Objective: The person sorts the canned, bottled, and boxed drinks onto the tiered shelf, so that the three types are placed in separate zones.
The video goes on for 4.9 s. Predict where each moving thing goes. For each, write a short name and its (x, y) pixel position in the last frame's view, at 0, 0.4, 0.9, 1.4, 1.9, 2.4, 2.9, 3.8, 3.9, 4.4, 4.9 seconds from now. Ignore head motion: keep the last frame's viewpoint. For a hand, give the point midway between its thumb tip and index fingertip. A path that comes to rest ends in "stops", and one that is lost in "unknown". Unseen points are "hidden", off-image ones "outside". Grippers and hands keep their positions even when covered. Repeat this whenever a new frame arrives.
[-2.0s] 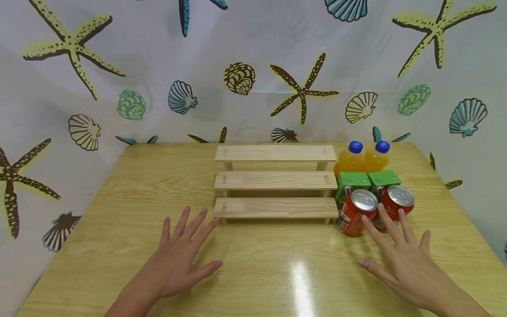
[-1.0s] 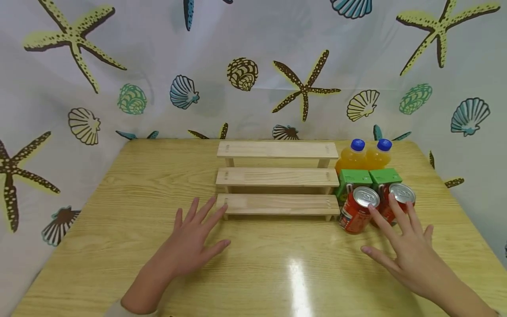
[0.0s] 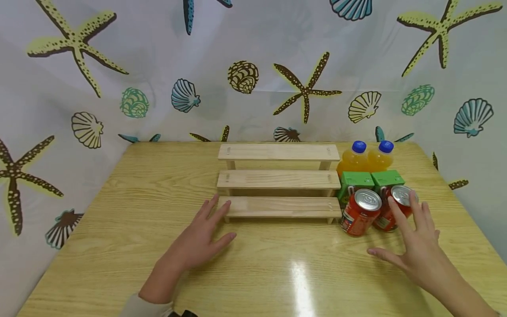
red cola can: (394, 205) (394, 205) (394, 205) (394, 205) (394, 205) (394, 207) (393, 208) (399, 209) (400, 208) (403, 208) (408, 207)
right hand: (353, 216) (356, 213) (359, 210) (360, 208) (363, 205) (363, 200) (363, 199) (368, 199) (369, 199) (373, 199) (377, 197)

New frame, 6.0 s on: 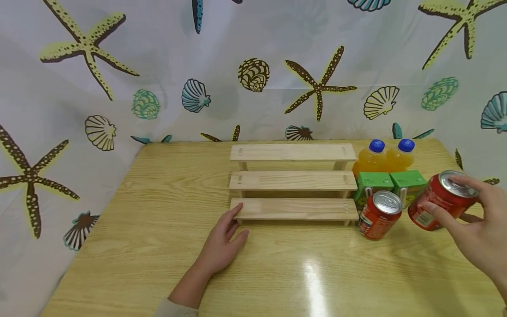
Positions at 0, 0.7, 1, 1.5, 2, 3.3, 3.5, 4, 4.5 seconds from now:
red cola can: (443, 200) (441, 197) (435, 197) (418, 193) (402, 194) (364, 194) (356, 194) (343, 194) (332, 186)
right hand: (409, 188) (408, 184) (400, 184) (384, 184) (372, 184) (335, 184) (328, 184) (317, 184) (304, 178)

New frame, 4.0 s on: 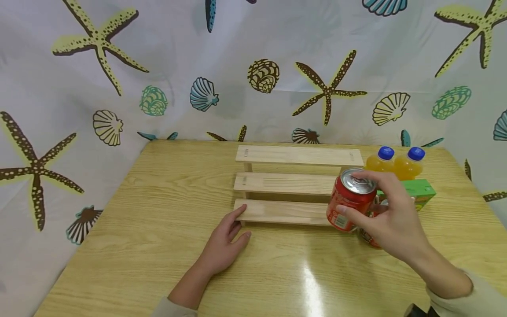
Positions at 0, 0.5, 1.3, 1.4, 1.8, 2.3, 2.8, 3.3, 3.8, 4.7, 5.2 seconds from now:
red cola can: (351, 200) (339, 192) (321, 181) (319, 179) (311, 171) (300, 161) (296, 150) (292, 143) (285, 141) (282, 138) (283, 136)
right hand: (324, 189) (311, 182) (294, 172) (292, 170) (286, 163) (276, 153) (273, 143) (269, 137) (263, 134) (261, 130) (263, 130)

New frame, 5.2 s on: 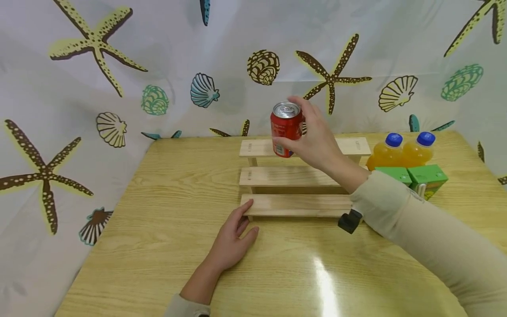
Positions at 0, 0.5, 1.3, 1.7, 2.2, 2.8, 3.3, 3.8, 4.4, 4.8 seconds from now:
right hand: (265, 123) (274, 127) (286, 137) (291, 139) (296, 147) (299, 157) (302, 166) (306, 170) (319, 174) (327, 175)

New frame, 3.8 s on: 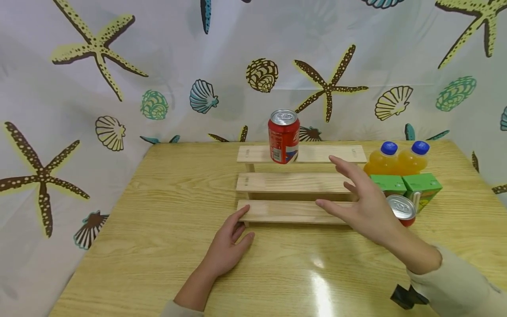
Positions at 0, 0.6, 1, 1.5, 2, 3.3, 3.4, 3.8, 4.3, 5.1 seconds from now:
right hand: (303, 177) (315, 181) (323, 182) (330, 184) (338, 183) (357, 195) (358, 195) (365, 198) (368, 202) (365, 211)

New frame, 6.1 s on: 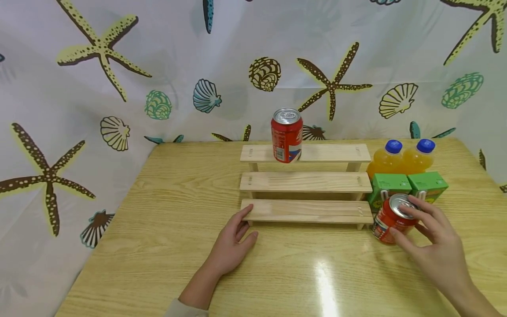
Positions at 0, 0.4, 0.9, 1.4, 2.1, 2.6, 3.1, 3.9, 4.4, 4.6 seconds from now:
red cola can: (395, 219) (396, 219) (396, 219) (396, 218) (396, 218) (395, 218) (400, 222) (400, 219) (393, 213) (389, 208)
right hand: (367, 214) (368, 214) (367, 212) (363, 212) (366, 211) (366, 210) (371, 213) (372, 209) (363, 203) (359, 199)

